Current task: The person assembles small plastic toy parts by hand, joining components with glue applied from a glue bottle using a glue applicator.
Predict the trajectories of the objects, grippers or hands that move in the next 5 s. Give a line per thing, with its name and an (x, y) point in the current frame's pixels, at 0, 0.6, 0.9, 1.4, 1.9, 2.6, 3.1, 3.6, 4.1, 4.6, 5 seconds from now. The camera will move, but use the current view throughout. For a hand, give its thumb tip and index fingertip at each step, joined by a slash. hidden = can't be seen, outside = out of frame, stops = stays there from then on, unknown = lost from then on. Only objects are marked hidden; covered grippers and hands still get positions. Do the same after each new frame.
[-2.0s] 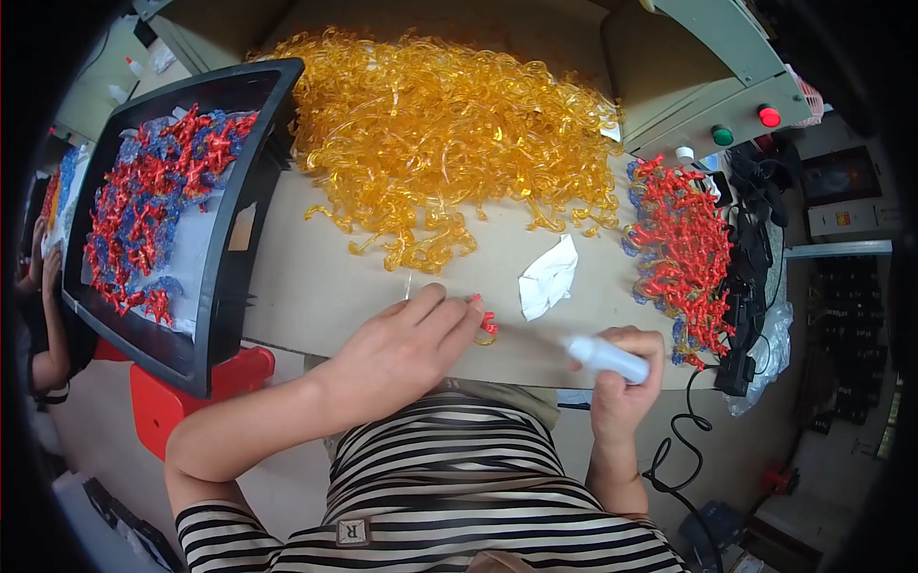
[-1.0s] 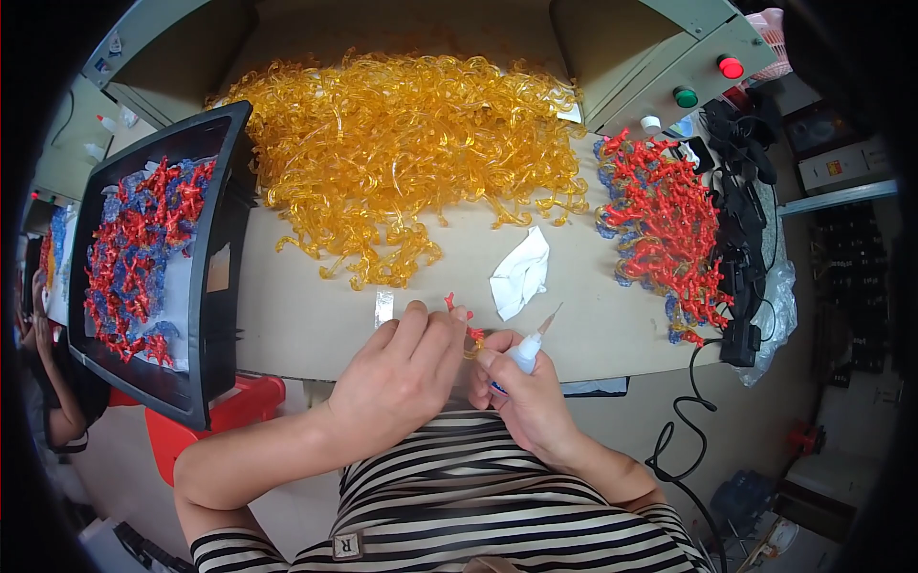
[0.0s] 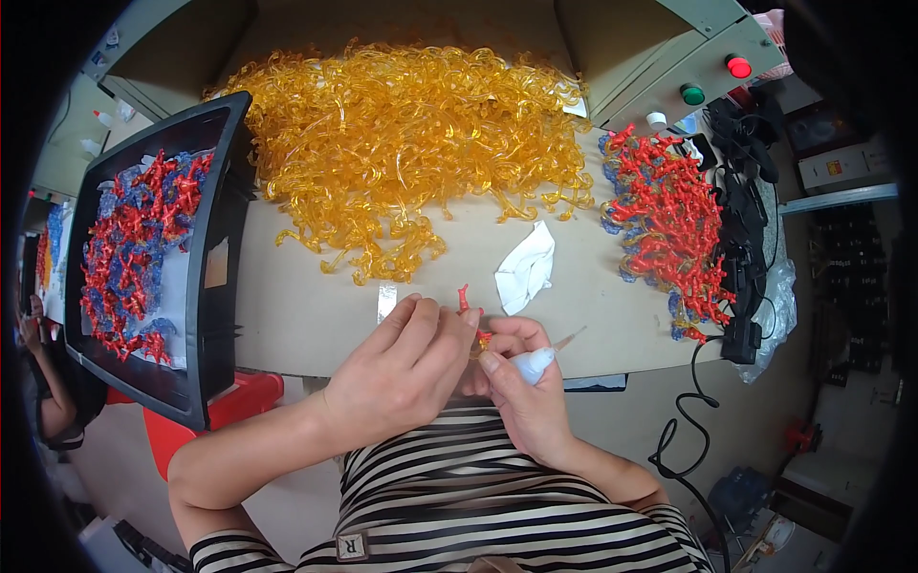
white glue bottle with needle tip: (532, 365) (535, 369) (534, 367) (543, 350) (516, 349) (515, 353) (530, 343) (525, 352) (525, 358) (528, 338) (528, 342)
red figurine with blue base and yellow ribbon: (475, 327) (476, 333) (474, 331) (435, 310) (432, 307) (439, 317) (450, 325) (447, 333) (447, 336) (449, 324) (446, 325)
left hand: (441, 364)/(465, 313) (444, 371)/(467, 323) (440, 370)/(466, 321) (421, 330)/(438, 306) (415, 326)/(435, 302) (431, 348)/(433, 313) (436, 351)/(447, 322) (433, 349)/(450, 326) (434, 354)/(449, 333) (421, 343)/(448, 315) (432, 348)/(450, 318)
right hand: (494, 355)/(490, 340) (490, 367)/(489, 344) (488, 364)/(486, 343) (502, 341)/(499, 314) (467, 355)/(459, 319) (468, 355)/(460, 325) (484, 336)/(481, 317) (480, 344)/(477, 325) (481, 347)/(476, 329) (482, 329)/(481, 313) unknown

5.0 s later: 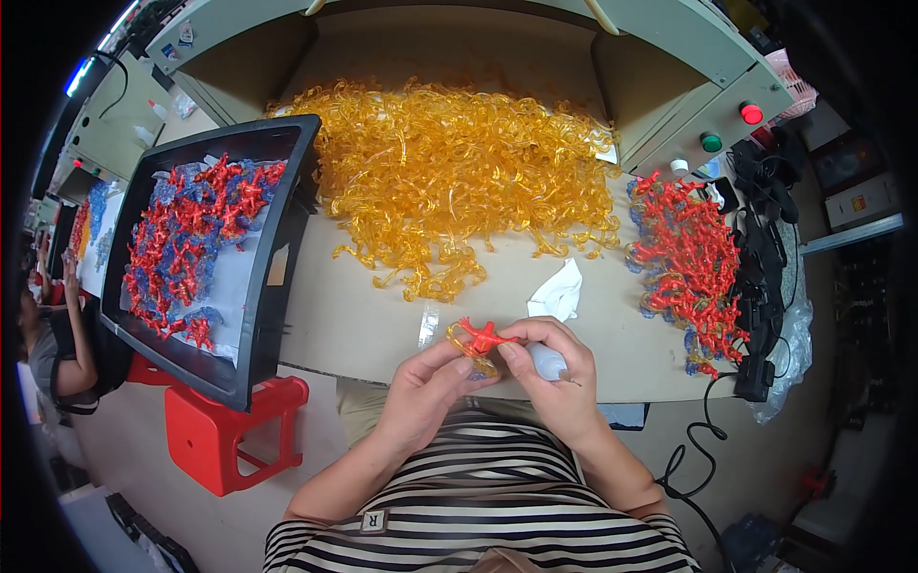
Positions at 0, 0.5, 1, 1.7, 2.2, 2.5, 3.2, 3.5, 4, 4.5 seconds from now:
white glue bottle with needle tip: (553, 364) (552, 369) (555, 367) (569, 354) (551, 363) (548, 366) (548, 366) (555, 361) (535, 380) (532, 373)
red figurine with blue base and yellow ribbon: (480, 345) (479, 350) (476, 348) (472, 345) (466, 347) (470, 363) (469, 360) (465, 352) (463, 344) (463, 352)
left hand: (466, 364)/(485, 339) (464, 371)/(481, 340) (448, 358)/(477, 327) (475, 374)/(473, 316) (478, 377)/(455, 315) (460, 354)/(461, 323) (458, 348)/(467, 328) (447, 337)/(464, 324) (448, 343)/(453, 315) (466, 363)/(444, 304)

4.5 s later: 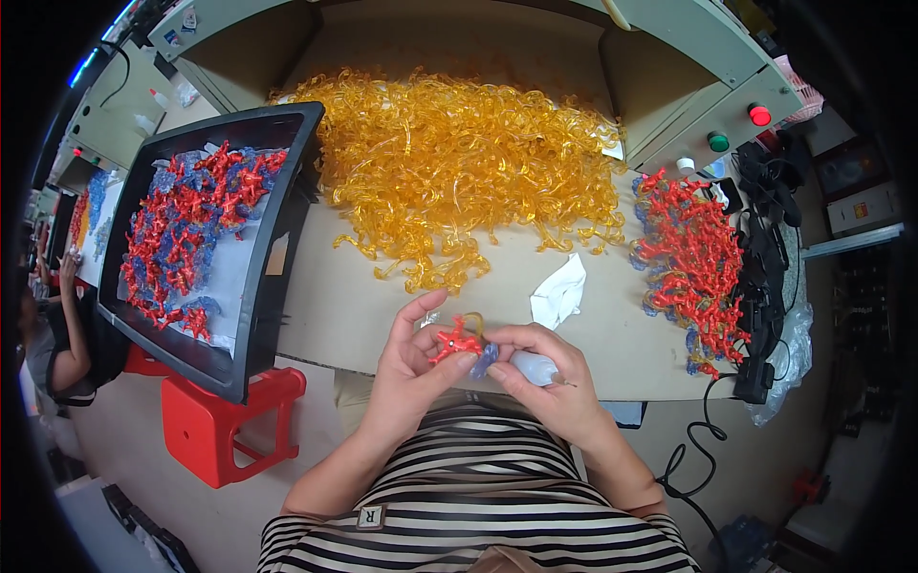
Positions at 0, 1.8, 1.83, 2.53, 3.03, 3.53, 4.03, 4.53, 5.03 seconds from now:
white glue bottle with needle tip: (534, 368) (554, 379) (555, 378) (548, 377) (547, 377) (544, 357) (542, 353) (539, 360) (561, 357)
red figurine with blue base and yellow ribbon: (465, 345) hidden hidden (459, 354) (459, 353) (463, 368) (483, 377) (479, 379) (494, 359)
right hand: (497, 375)/(500, 341) (535, 401)/(560, 362) (533, 401)/(558, 362) (523, 396)/(553, 362) (521, 396)/(551, 363) (505, 369)/(506, 352) (507, 365)/(499, 355) (499, 376)/(496, 367) (527, 366)/(518, 356)

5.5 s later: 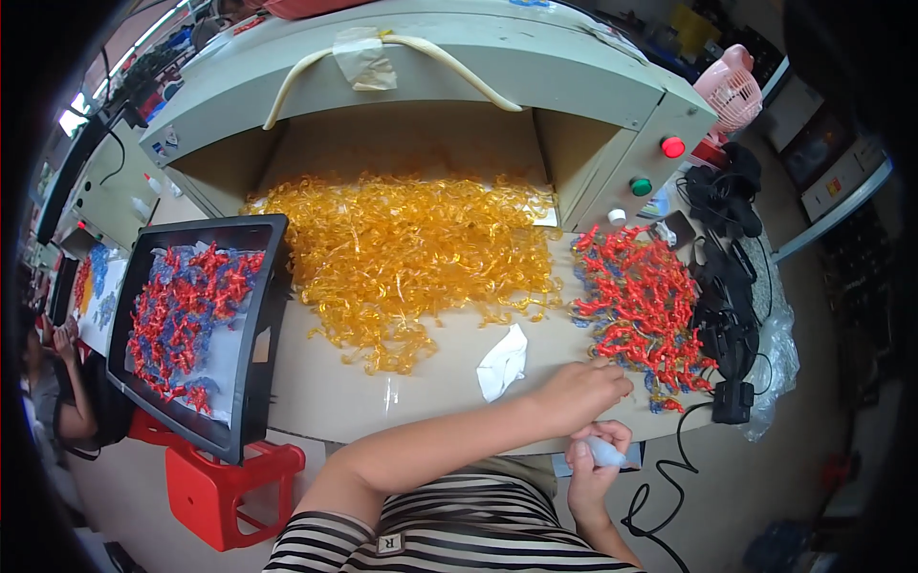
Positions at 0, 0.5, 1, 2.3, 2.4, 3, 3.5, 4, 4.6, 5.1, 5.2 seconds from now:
white glue bottle with needle tip: (604, 453) (550, 420) (500, 425) (484, 447) (487, 453) (492, 450) (488, 450) (506, 450) (501, 465) (525, 439) (526, 438)
red figurine with blue base and yellow ribbon: (608, 367) (600, 384) stops
crumpled white tissue: (502, 364) (504, 353) (461, 365) (452, 382) (396, 342) (461, 384) (429, 352) (467, 381) (362, 315) (518, 342) (518, 342)
left hand: (608, 407)/(620, 392) (492, 380)/(492, 369) (439, 384)/(450, 376) (431, 390)/(440, 370) (380, 357)/(392, 332) (455, 406)/(461, 385) (400, 364)/(405, 328) (456, 408)/(467, 381) (381, 355)/(394, 320) (490, 385)/(493, 371) (487, 391)/(495, 379)
right hand: (588, 442)/(601, 429) (543, 428)/(542, 405) (493, 435)/(494, 409) (500, 438)/(461, 446) (505, 442)/(463, 452) (510, 434)/(464, 451) (509, 435)/(463, 461) (528, 434)/(481, 461) (520, 446)/(475, 479) (547, 425)/(500, 451) (546, 420)/(503, 449)

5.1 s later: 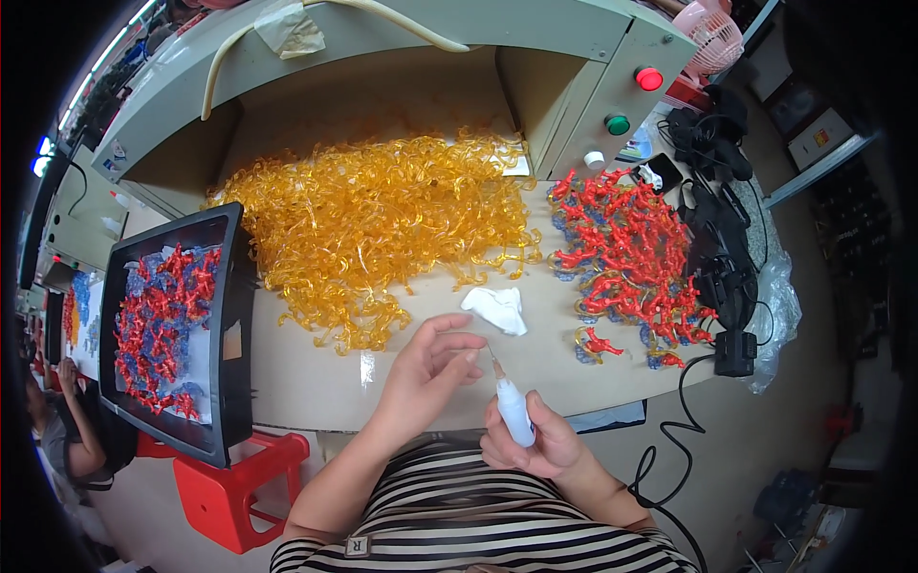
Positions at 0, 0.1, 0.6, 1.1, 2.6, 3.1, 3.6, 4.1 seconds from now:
white glue bottle with needle tip: (514, 411) (515, 410) (493, 409) (432, 404) (464, 376) (483, 336) (504, 298) (502, 335)
red figurine with blue base: hidden hidden hidden hidden hidden (140, 388) (326, 398) (377, 386)
left hand: (472, 353)/(475, 337) (469, 360)/(477, 347) (476, 385)/(478, 379) (421, 370)/(422, 377) (193, 332)/(189, 326) (131, 408)/(126, 375) (300, 410)/(306, 374) (364, 394)/(365, 351)
right hand: (537, 394)/(488, 427) (536, 388)/(491, 424) (514, 379)/(461, 413) (496, 450)/(472, 442) (448, 391)/(461, 362) (461, 338)/(468, 327) (500, 300)/(502, 282) (473, 346)/(462, 326)

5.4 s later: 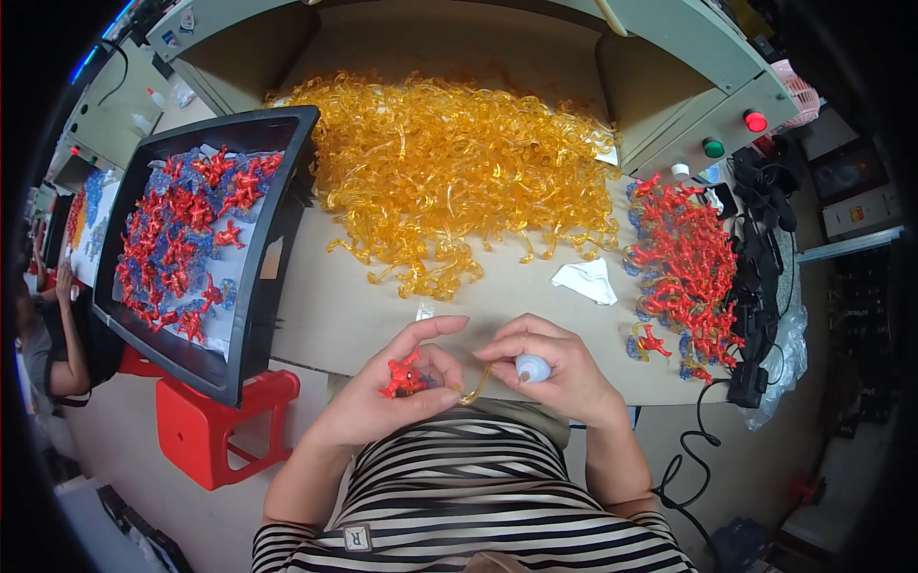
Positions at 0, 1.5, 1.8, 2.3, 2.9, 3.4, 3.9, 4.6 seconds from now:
red figurine with blue base: (406, 378) (448, 352) (454, 347) (461, 348) (463, 344) (467, 343) (470, 330) (474, 337)
translucent yellow plastic ribbon: (476, 387) (483, 353) (475, 353) (464, 363) (461, 353) (464, 355) (458, 345) (461, 347)
left hand: (456, 403)/(461, 328) (452, 377)/(461, 340) (457, 382)/(461, 343) (461, 382)/(464, 345) (464, 384)/(469, 342) (469, 381)/(472, 340) (467, 362)/(481, 342) (471, 360)/(483, 343)
right hand: (500, 375)/(488, 359) (501, 373)/(506, 355) (500, 370)/(507, 356) (502, 372)/(501, 355) (495, 364)/(498, 349) (497, 366)/(500, 351) (505, 358)/(503, 339) (509, 354)/(504, 324)

